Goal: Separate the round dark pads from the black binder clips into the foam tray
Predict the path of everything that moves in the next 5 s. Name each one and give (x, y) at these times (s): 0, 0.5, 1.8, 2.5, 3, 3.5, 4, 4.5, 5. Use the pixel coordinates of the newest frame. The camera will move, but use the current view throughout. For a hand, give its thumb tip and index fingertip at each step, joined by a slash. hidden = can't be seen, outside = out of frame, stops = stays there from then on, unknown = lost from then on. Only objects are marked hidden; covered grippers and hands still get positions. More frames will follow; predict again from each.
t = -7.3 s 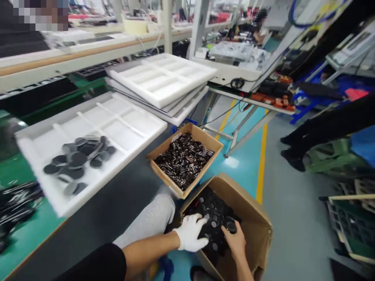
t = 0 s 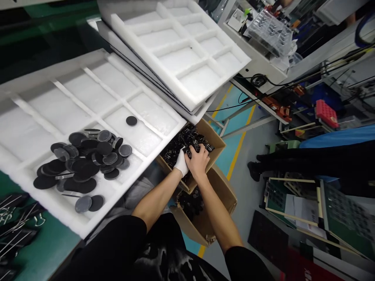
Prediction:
white foam compartment tray: (85, 134) (85, 134) (85, 134) (85, 134) (85, 134) (85, 134) (85, 134) (118, 122) (97, 119)
handful of black binder clips: (191, 151) (207, 139) outside outside outside outside outside stops
left hand: (183, 146)/(194, 147) (192, 135)/(201, 134) unknown
right hand: (186, 153)/(188, 147) (199, 145)/(202, 134) unknown

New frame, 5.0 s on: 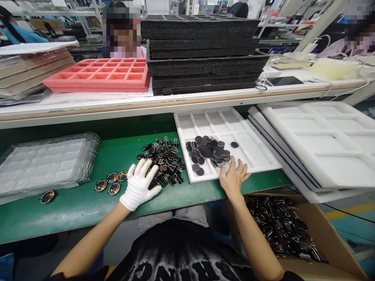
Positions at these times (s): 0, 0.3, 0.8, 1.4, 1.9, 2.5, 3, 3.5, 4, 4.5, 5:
round dark pad: (234, 144) (234, 144) (234, 144) (230, 147) (236, 140) (166, 153) (146, 149) (174, 140) (175, 138) (173, 144) (176, 144)
round metal watch case: (122, 176) (122, 176) (122, 176) (122, 176) (123, 173) (124, 169) (146, 159) (176, 144) (176, 143) (172, 150) (175, 148)
left hand: (158, 182)/(157, 165) (156, 177)/(152, 162) (141, 185)/(136, 169) (128, 179)/(126, 168) (131, 171)/(131, 164) (125, 174)/(125, 168) (149, 164)/(150, 156) (154, 144)/(157, 141) (160, 146)/(158, 146) (163, 151)/(165, 154) (161, 148)/(162, 148)
right hand: (223, 166)/(231, 156) (223, 169)/(233, 158) (236, 155)/(231, 148) (231, 148)/(232, 147) (242, 141)/(241, 140) (176, 151)/(176, 152) (153, 151)/(153, 150) (174, 139)/(177, 141) (176, 140)/(175, 141) (170, 150)/(169, 148) (173, 148)/(174, 142)

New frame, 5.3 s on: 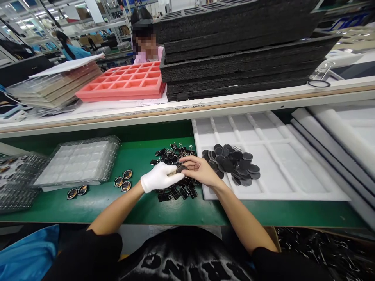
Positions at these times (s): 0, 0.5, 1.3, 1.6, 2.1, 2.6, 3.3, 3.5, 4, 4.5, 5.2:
round dark pad: (181, 169) (191, 161) (187, 165) (185, 167) (193, 159) (190, 162) (194, 161) (189, 167) (193, 156) (193, 159) hidden
round metal watch case: (181, 171) (191, 163) (187, 166) (185, 168) (193, 160) (190, 163) (194, 162) (189, 169) (193, 157) (193, 161) hidden
black binder clip: (178, 165) (183, 159) (184, 157) (186, 160) (199, 155) (198, 156) (198, 156) (194, 164) (199, 152) (197, 155) hidden
black binder clip: hidden hidden (176, 156) (176, 163) (184, 162) (183, 164) (186, 159) (182, 165) (185, 159) (187, 161) hidden
left hand: (182, 176)/(169, 180) (176, 139)/(166, 145) (173, 152)/(170, 164) (175, 167)/(165, 170) (178, 167)/(168, 171) (180, 171)/(171, 177) (178, 155)/(178, 163) (179, 169)/(168, 171) (181, 162)/(177, 169) (182, 165)/(175, 171) (205, 113)/(203, 111)
right hand: (181, 173)/(179, 162) (190, 160)/(188, 155) (183, 166)/(182, 159) (183, 168)/(181, 161) (188, 161)/(187, 154) (187, 166)/(187, 160) (190, 165)/(188, 158) (187, 175)/(184, 167) (193, 153)/(196, 154) (189, 158)/(191, 156) (201, 152)/(203, 145)

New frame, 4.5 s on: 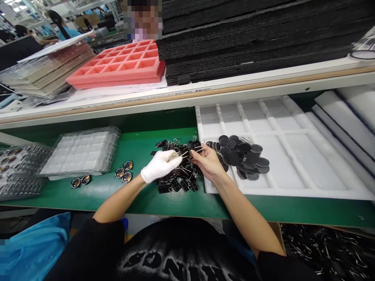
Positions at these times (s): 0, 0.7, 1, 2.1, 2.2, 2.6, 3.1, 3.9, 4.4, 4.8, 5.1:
black binder clip: (199, 147) hidden hidden (210, 107) stops
black binder clip: (187, 153) hidden hidden (203, 108) stops
round dark pad: hidden hidden hidden (203, 145) (196, 148) (171, 165) (181, 162) (188, 152) (186, 158) (188, 168) (189, 171)
round metal watch case: (128, 165) (128, 165) (128, 165) (133, 164) (136, 160) (171, 167) (181, 163) (188, 153) (186, 160) (188, 170) (189, 172)
black binder clip: hidden hidden hidden hidden hidden hidden hidden (159, 145) (163, 142) (182, 161) (182, 164)
left hand: (181, 158)/(174, 163) (209, 100)/(206, 98) (208, 104)/(204, 101) (137, 167)/(132, 161) (139, 163)/(135, 155) (174, 171)/(175, 159) (178, 163)/(180, 149) (157, 148)/(150, 150) (162, 140)/(155, 150) (176, 164)/(163, 168) (179, 169)/(164, 170)
right hand: (189, 151)/(192, 147) (203, 144)/(206, 136) (217, 144)/(212, 136) (203, 148)/(206, 145) (196, 150)/(197, 145) (182, 170)/(168, 171) (177, 166)/(178, 161) (188, 152)/(188, 149) (186, 158)/(182, 154) (187, 169)/(184, 163) (190, 171)/(185, 165)

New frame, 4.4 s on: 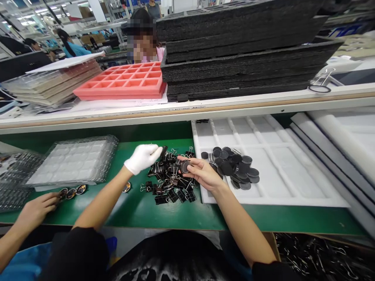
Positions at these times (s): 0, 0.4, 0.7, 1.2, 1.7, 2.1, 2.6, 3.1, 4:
round dark pad: (186, 167) (188, 176) (189, 179) (193, 164) (201, 152) (190, 162) (194, 182) (189, 170) (192, 170)
round metal watch case: (186, 169) (188, 177) (190, 179) (194, 164) (202, 155) (190, 163) (193, 183) (190, 171) (193, 171)
black binder clip: (163, 151) (181, 170) (182, 172) (186, 167) (203, 160) (192, 170) (189, 186) (196, 171) (199, 170)
black binder clip: hidden hidden hidden hidden (168, 150) (157, 151) (178, 167) (183, 164) (184, 168)
left hand: (163, 149)/(155, 159) (176, 173)/(163, 177) (178, 177)/(164, 178) (178, 175)/(167, 180) (166, 152)/(167, 151) (157, 149)/(154, 151) (171, 178)/(177, 166) (180, 170)/(171, 169) (178, 171)/(172, 171)
right hand: (185, 167)/(182, 162) (187, 178)/(183, 172) (190, 179)/(185, 173) (192, 164)/(191, 159) (201, 151)/(200, 152) (188, 162)/(186, 161) (193, 184)/(188, 182) (186, 174)/(186, 171) (188, 174)/(187, 172)

